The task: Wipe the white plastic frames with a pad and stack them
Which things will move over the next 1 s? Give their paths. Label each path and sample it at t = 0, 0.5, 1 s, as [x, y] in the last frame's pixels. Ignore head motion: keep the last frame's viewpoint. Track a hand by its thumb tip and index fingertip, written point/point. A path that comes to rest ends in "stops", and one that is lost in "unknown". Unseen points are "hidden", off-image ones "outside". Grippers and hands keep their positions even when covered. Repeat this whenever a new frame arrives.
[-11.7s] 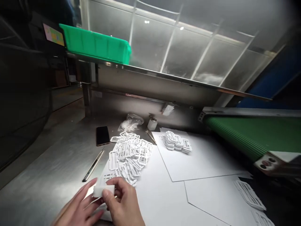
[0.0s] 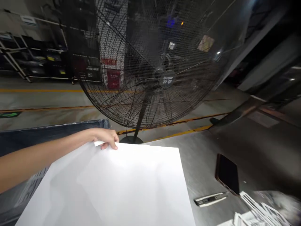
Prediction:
left hand: [119, 150]/[114, 148] [121, 153]/[117, 150] [126, 151]/[121, 150]

